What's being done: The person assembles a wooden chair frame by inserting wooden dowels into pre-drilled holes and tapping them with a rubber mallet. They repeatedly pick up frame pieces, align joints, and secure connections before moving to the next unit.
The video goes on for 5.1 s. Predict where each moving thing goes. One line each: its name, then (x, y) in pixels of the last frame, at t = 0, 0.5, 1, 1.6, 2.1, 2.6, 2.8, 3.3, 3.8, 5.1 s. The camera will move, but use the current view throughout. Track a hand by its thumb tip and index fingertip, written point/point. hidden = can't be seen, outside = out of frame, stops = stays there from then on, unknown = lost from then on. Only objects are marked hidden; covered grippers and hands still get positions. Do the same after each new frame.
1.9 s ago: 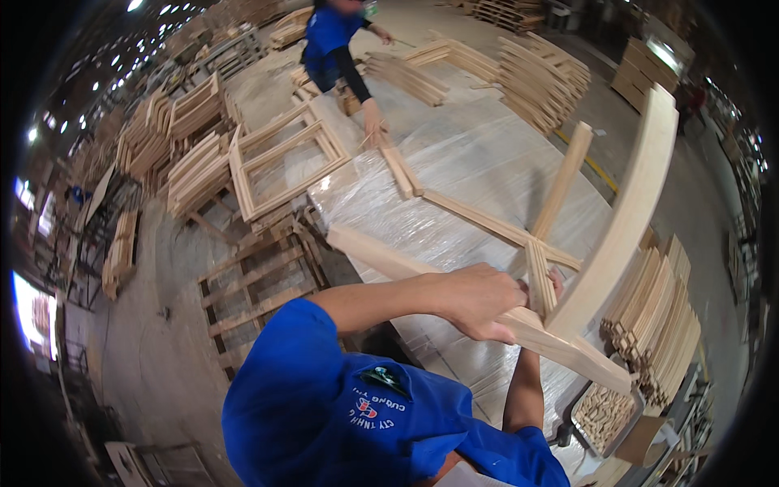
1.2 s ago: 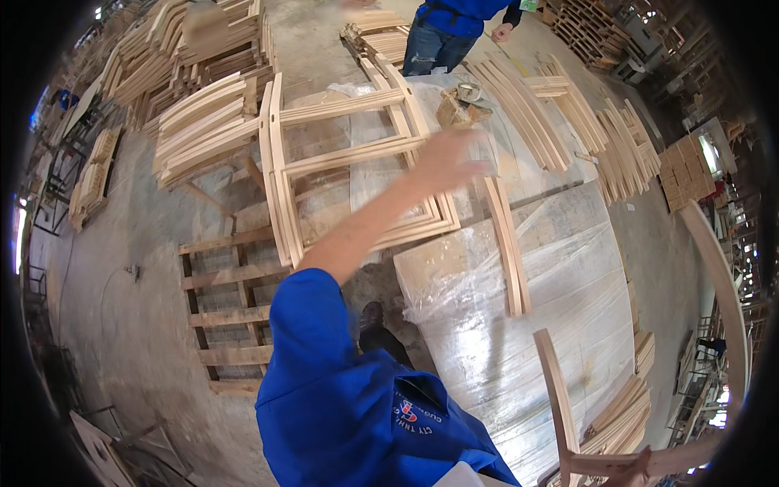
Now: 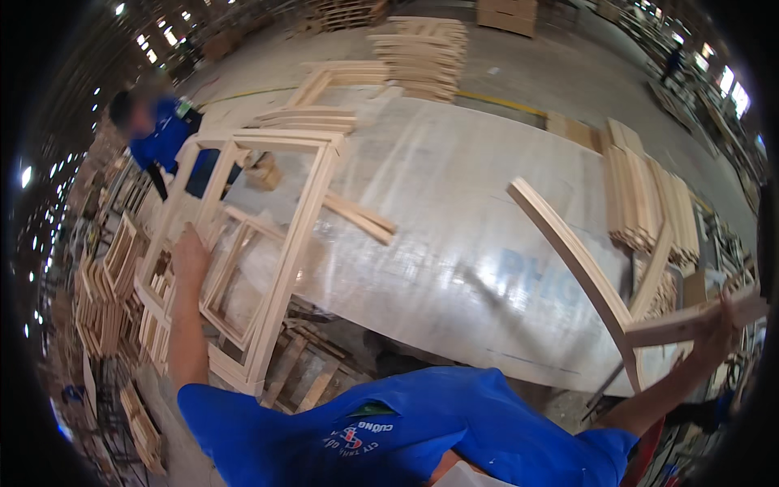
wooden chair front-leg assembly with side rails: (694, 323) (727, 380) (728, 372) (730, 360) (680, 238) (620, 163) (601, 139) (582, 117) (540, 99) (450, 86)
wooden chair back frame: (225, 231) (464, 180) (536, 234) (534, 248) stops
black rubber mallet: (605, 387) (605, 387) (605, 387) (605, 387) (605, 387) (605, 387) (605, 387) (605, 387) (605, 387) (638, 350)
left hand: (203, 244)/(188, 224) (461, 159)/(435, 147) (550, 228)/(530, 216) (566, 259)/(559, 227) (580, 322)/(583, 293) (557, 320)/(540, 286) (559, 303)/(537, 269) (550, 283)/(526, 247) (509, 256)/(487, 224) (424, 239)/(388, 210)

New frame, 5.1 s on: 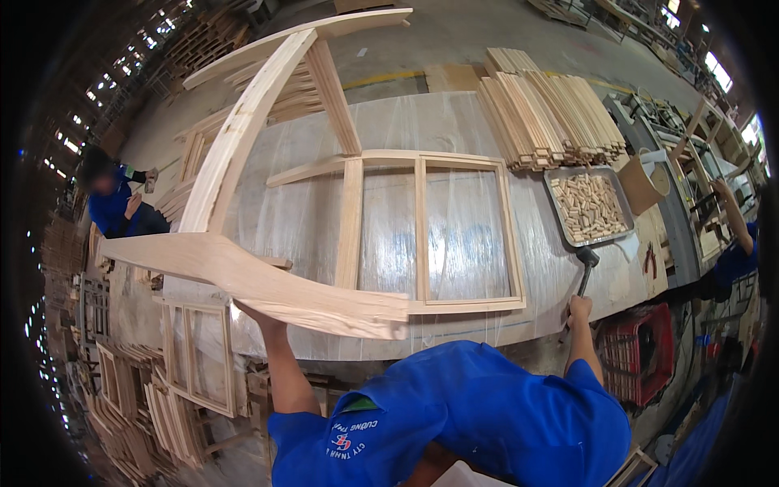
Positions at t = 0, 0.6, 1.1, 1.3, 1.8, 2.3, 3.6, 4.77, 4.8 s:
wooden chair front-leg assembly with side rails: (243, 128) (229, 128) (261, 117) (239, 129) (258, 135) (267, 132) (267, 202) (312, 183) (308, 182)
black rubber mallet: (584, 274) (562, 274) (597, 285) (589, 244) outside outside (404, 299) hidden hidden
left hand: (276, 280)/(244, 266) (268, 278)/(230, 270) (288, 284)/(239, 277) (283, 292)/(252, 279) (310, 297)/(270, 278) (314, 290)/(276, 271) (310, 270)/(289, 260) (337, 279)/(311, 271) (334, 279)/(307, 270)
right hand: (570, 292)/(574, 296) (559, 289)/(558, 297) (583, 278)/(582, 280) (578, 265)/(581, 271) outside outside (405, 317)/(413, 316) outside/(293, 465) outside/(299, 481)

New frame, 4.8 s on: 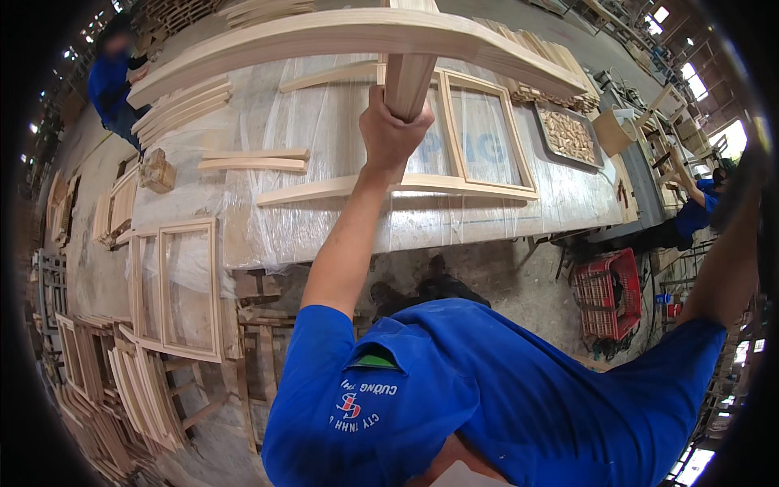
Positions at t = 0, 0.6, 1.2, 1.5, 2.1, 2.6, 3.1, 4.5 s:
wooden chair front-leg assembly with side rails: (411, 28) (407, 29) outside stops
black rubber mallet: (736, 177) (580, 51) (520, 332) (523, 332) (584, 236) (593, 207) stops
curved wooden armrest rail: (253, 153) (253, 153) (261, 157) (263, 155) (315, 261) (503, 175) (521, 144) (511, 154)
curved wooden armrest rail: (252, 164) (252, 164) (261, 167) (268, 165) (322, 273) (507, 185) (526, 154) (516, 159)
left hand: (426, 105)/(400, 95) (420, 125)/(392, 106) (259, 159)/(265, 140) (252, 168)/(255, 150) (301, 287)/(292, 267) (502, 202)/(494, 183) (529, 167)/(518, 143) (526, 171)/(508, 151)
right hand: (623, 40)/(620, 40) (609, 104)/(602, 154) (522, 334)/(517, 350) (527, 334)/(519, 348) (588, 229)/(584, 236) (595, 189)/(601, 187) (561, 149)/(558, 149) (537, 144)/(537, 144)

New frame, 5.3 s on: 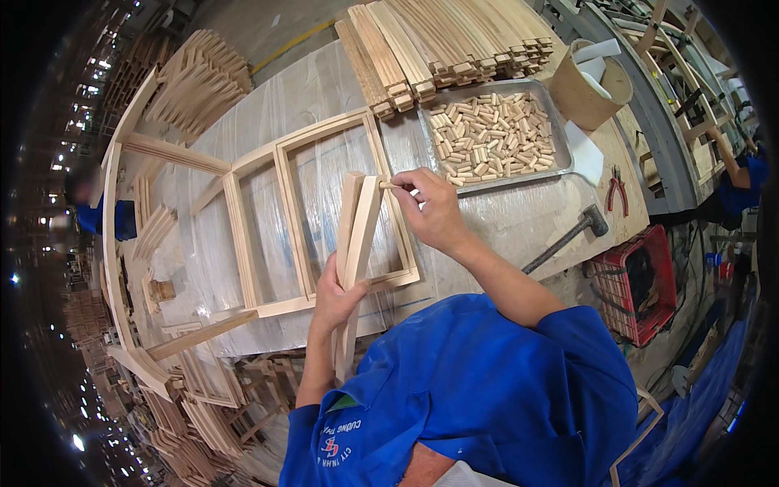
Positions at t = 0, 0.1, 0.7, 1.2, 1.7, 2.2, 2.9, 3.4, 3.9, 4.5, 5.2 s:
curved wooden armrest rail: (343, 256) (343, 255) (344, 259) (349, 255) (331, 265) (305, 276) (304, 335) (310, 330) (388, 205) (323, 240) (364, 210)
curved wooden armrest rail: (357, 258) (357, 257) (356, 262) (360, 265) (319, 274) (319, 286) (323, 334) (328, 329) (416, 202) (493, 151) (521, 182)
small wooden dowel: (387, 185) (388, 184) (393, 192) (405, 198) (302, 189) hidden hidden hidden hidden hidden hidden
small wooden dowel: hidden hidden hidden hidden hidden (411, 157) (368, 261) (374, 256) hidden hidden hidden
left hand: (365, 283)/(349, 250) (367, 282)/(349, 248) (363, 287)/(344, 251) (365, 282)/(349, 246) (318, 279)/(347, 262) (307, 290)/(298, 259) (310, 329)/(310, 303) (321, 321)/(319, 295) (422, 221)/(388, 178) (379, 202)/(359, 194) (404, 194)/(391, 188)
right hand: (398, 190)/(399, 183) (399, 189)/(399, 181) (397, 192)/(399, 194) (424, 176)/(428, 194) (471, 144)/(471, 141) (415, 161)/(412, 159) (374, 259)/(379, 253) (373, 250)/(387, 237) (377, 252)/(377, 226) (486, 138)/(485, 146) (521, 171)/(520, 172)

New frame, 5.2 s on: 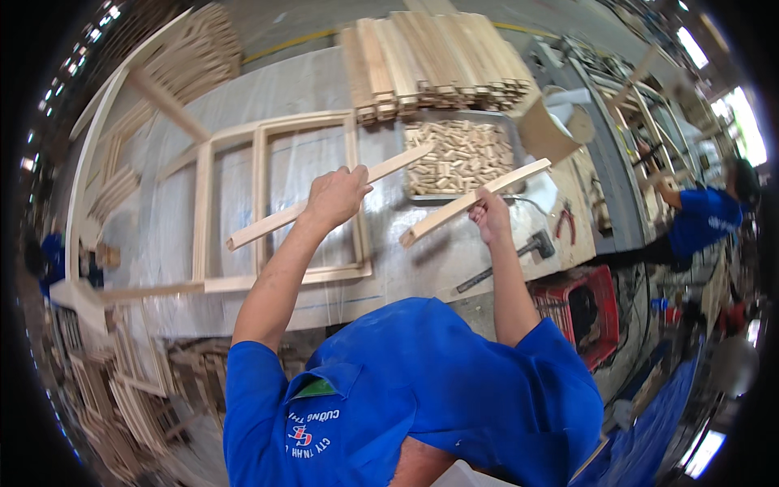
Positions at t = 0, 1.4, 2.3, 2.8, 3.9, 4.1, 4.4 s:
curved wooden armrest rail: (331, 196) (247, 308) (187, 289) (174, 295) (189, 294) (185, 303) (186, 309)
curved wooden armrest rail: (477, 200) (451, 166) stops
left hand: (372, 186)/(360, 180) (252, 303)/(214, 289) (162, 317)/(103, 292) (149, 304)/(107, 293) (241, 288)/(241, 293) (242, 290)/(242, 295) (245, 293)/(244, 296)
right hand: (480, 186)/(478, 188) (277, 285)/(251, 258) (171, 310)/(174, 307) (156, 317)/(148, 293) (279, 309)/(277, 268) (272, 308)/(275, 273) (270, 308)/(278, 275)

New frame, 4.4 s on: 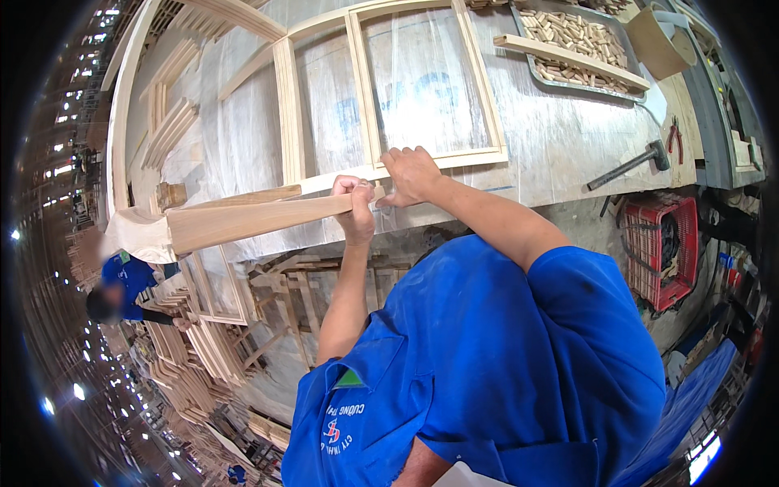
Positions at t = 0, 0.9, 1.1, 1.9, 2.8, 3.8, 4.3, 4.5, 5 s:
wooden chair back frame: (363, 89) (363, 89) (363, 89) (363, 89) (363, 89) (363, 89) (363, 89) (363, 89) (346, 99)
black rubber mallet: (633, 163) (633, 163) (633, 163) (579, 176) (452, 188) (582, 181) (608, 139) (613, 155) hidden
curved wooden armrest rail: (282, 215) (287, 203) (281, 213) (281, 199) (304, 153) (275, 182) (287, 227) (290, 232) (304, 232)
left hand: (360, 185)/(360, 189) (344, 175)/(343, 171) (312, 187)/(313, 189) (316, 174)/(318, 179) (338, 143)/(343, 154) (293, 157)/(299, 164) (279, 202)/(280, 200) (303, 206)/(293, 201) (305, 201)/(316, 208)
right hand: (386, 203)/(393, 165) (387, 192)/(392, 160) (470, 159)/(484, 138) (578, 206)/(583, 210) (478, 245)/(466, 249) (571, 205)/(571, 211) (596, 167)/(601, 169) (601, 128)/(606, 127) outside

